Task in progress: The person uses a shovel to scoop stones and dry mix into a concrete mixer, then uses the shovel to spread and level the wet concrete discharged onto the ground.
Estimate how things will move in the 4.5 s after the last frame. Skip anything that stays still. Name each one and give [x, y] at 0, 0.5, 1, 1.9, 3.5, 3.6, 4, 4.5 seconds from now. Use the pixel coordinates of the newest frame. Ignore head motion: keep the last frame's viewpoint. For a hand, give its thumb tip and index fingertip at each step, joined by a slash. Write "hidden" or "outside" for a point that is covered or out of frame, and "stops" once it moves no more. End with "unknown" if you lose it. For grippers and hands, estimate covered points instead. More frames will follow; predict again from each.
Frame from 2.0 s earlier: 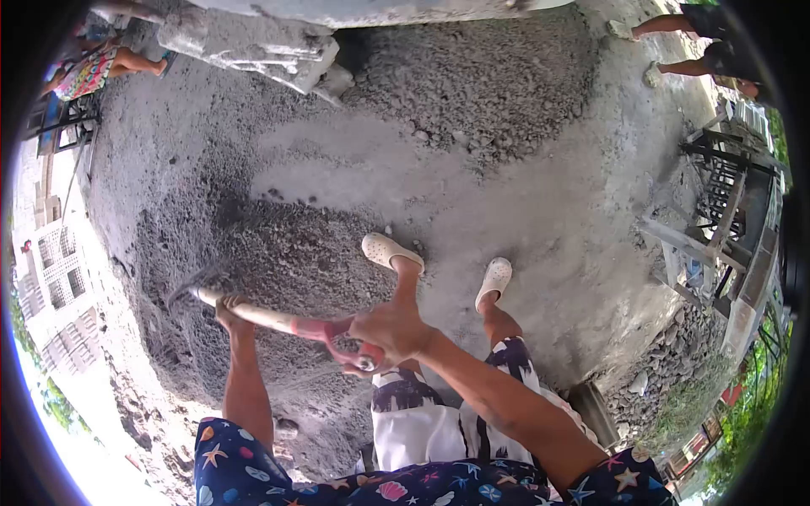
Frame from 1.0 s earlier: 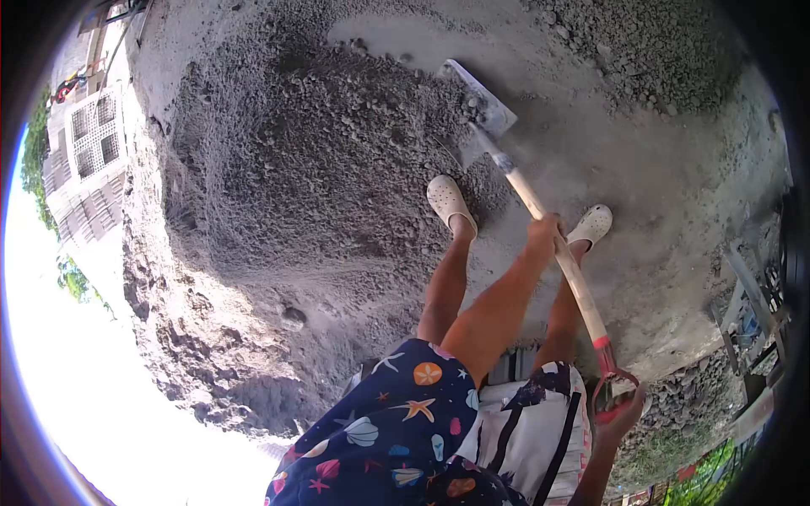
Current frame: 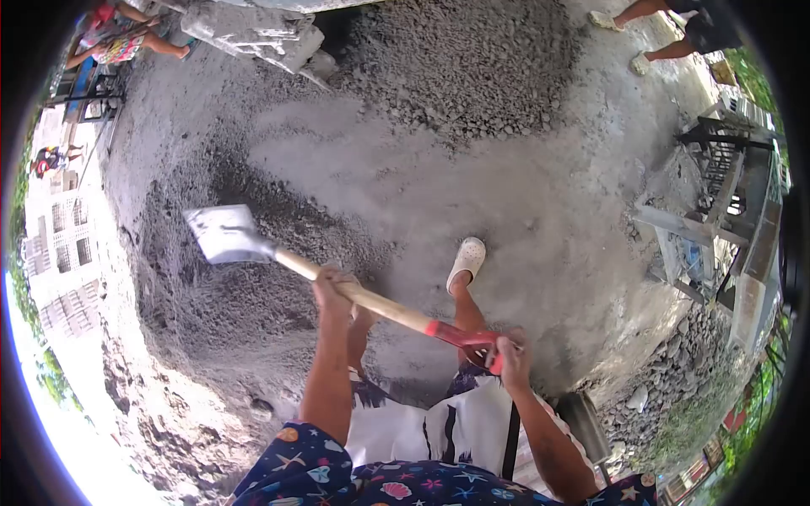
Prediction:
shovel with wooden shaft and red handle: [344, 290] [477, 309] [335, 320] [205, 449] [545, 382] [551, 399] [612, 254] [499, 0]
left hand: [333, 269]/[332, 272] [497, 309]/[502, 314] [346, 305]/[349, 309] [189, 428]/[187, 434] unknown
right hand: [502, 344]/[504, 342] [601, 394]/[594, 404] [450, 406]/[448, 415] outside [604, 335]/[602, 333] [583, 338]/[593, 325] [605, 160]/[608, 170] [484, 6]/[491, 6]

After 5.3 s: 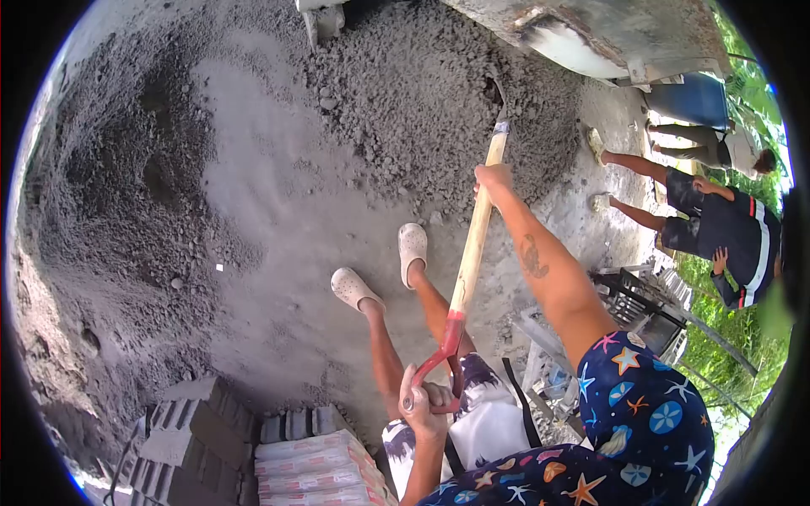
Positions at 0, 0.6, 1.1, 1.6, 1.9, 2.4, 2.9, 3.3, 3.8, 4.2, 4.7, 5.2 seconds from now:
shovel with wooden shaft and red handle: [478, 228] [453, 295] [558, 291] [611, 169] [598, 199] [602, 225] [601, 282] [623, 346] [605, 222] [543, 262] [540, 305] [526, 350]
left hand: [418, 385]/[414, 365] [352, 496]/[362, 480] [426, 497]/[444, 503] [618, 265]/[625, 271] [594, 292]/[597, 289] [587, 356]/[592, 346] [569, 415]/[579, 409] [547, 479]/[546, 481] [637, 361]/[629, 376] [556, 360]/[546, 370] [515, 420]/[517, 425] [483, 464]/[496, 464]
right hand: [477, 170]/[479, 176] [440, 256]/[446, 259] [559, 281]/[558, 277] [584, 131]/[583, 135] [583, 158]/[581, 160] [591, 201]/[589, 202] [588, 251]/[587, 250] [616, 299]/[616, 302] [559, 163]/[567, 169] [523, 181]/[528, 186] [526, 240]/[530, 238] [514, 311]/[519, 306]

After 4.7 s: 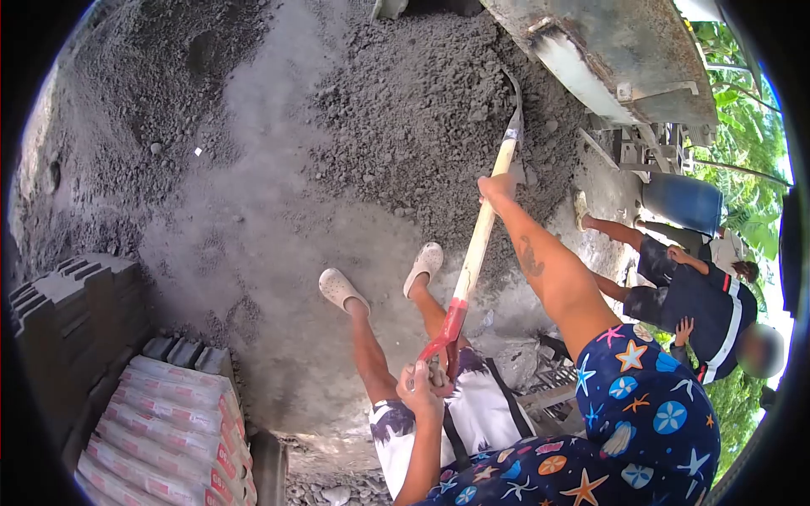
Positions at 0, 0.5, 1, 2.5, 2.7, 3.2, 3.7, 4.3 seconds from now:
shovel with wooden shaft and red handle: [483, 228] [457, 269] [532, 238] [650, 338] [699, 407] [667, 364] [688, 365] [722, 298]
left hand: [420, 363]/[422, 376] [359, 428]/[376, 437] [401, 404]/[420, 420] outside/[629, 498] unknown
right hand: [484, 181]/[488, 186] [454, 227]/[459, 229] [535, 214]/[538, 217] [605, 261]/[600, 268] [662, 301]/[651, 302] [682, 345]/[672, 348] [701, 430]/[692, 424] [739, 362]/[742, 363]

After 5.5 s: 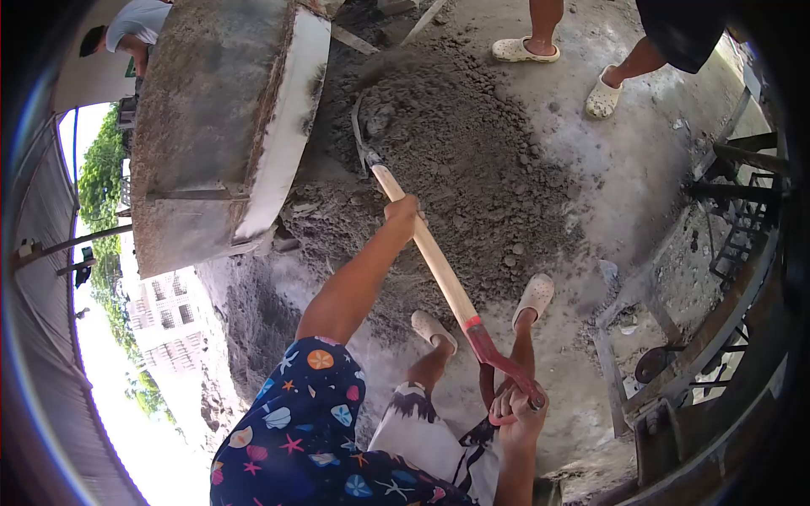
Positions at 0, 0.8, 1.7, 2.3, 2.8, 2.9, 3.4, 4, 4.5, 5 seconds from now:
shovel with wooden shaft and red handle: [428, 247] [349, 434] [415, 215] [462, 228] [453, 320] [391, 413] [269, 263] [404, 270] [436, 326] [409, 441]
left hand: [415, 200]/[417, 205] [368, 373]/[360, 389] [399, 161]/[393, 169] [450, 192]/[446, 196] [463, 261]/[456, 269] [413, 358]/[402, 368] [311, 215]/[305, 224] [396, 203]/[389, 210] [435, 256]/[431, 261] [417, 410]/[412, 418]

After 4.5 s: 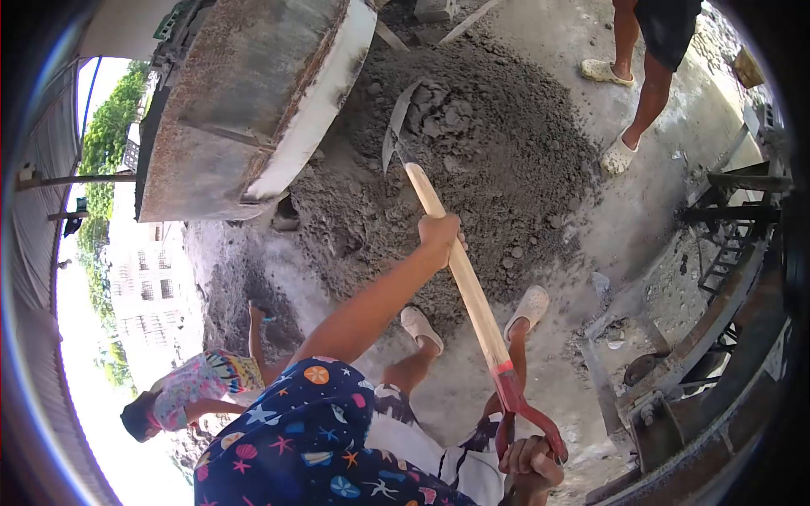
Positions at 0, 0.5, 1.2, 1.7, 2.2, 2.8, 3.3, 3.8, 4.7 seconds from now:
shovel with wooden shaft and red handle: [462, 272] [432, 384] [305, 261] [382, 286] [393, 337] [264, 378] [316, 266] [398, 259] [392, 408]
left hand: [458, 218]/[454, 223] [445, 346]/[438, 357] [325, 208]/[318, 216] [377, 230]/[369, 236] [410, 300]/[408, 304] [294, 314]/[289, 337] [347, 223]/[346, 229] [389, 206]/[387, 211] [389, 357]/[387, 358]
right hand: [540, 457]/[534, 466] outside [286, 383]/[297, 382] [391, 425]/[412, 426] outside/[455, 505] outside [299, 424]/[310, 418] [444, 436]/[463, 411] outside

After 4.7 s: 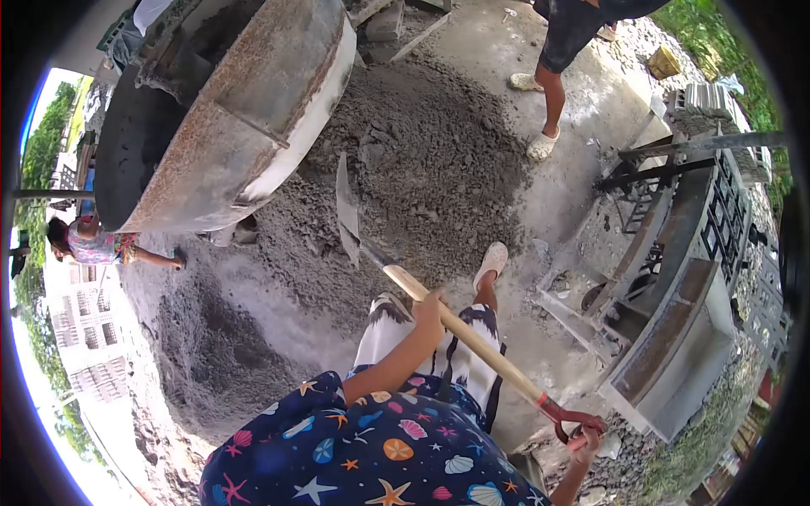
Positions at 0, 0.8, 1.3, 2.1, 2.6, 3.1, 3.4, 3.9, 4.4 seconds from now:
shovel with wooden shaft and red handle: [456, 325] [298, 450] [254, 477] [270, 363] [296, 344] [330, 358] [333, 374] [346, 416] [304, 292]
left hand: [440, 288]/[436, 293] [353, 455]/[363, 453] [261, 503]/outside [263, 443]/[275, 439] [293, 420]/[303, 421] [336, 436]/[344, 435] [356, 450]/[360, 451] [354, 493]/[364, 489] [298, 400]/[309, 400]
right hand: [585, 429]/[584, 429] outside [306, 471]/[314, 467] [279, 377]/[283, 378] [297, 323]/[302, 325] [323, 320]/[327, 321] [318, 351]/[322, 352] [333, 414]/[339, 416] [303, 273]/[307, 272]

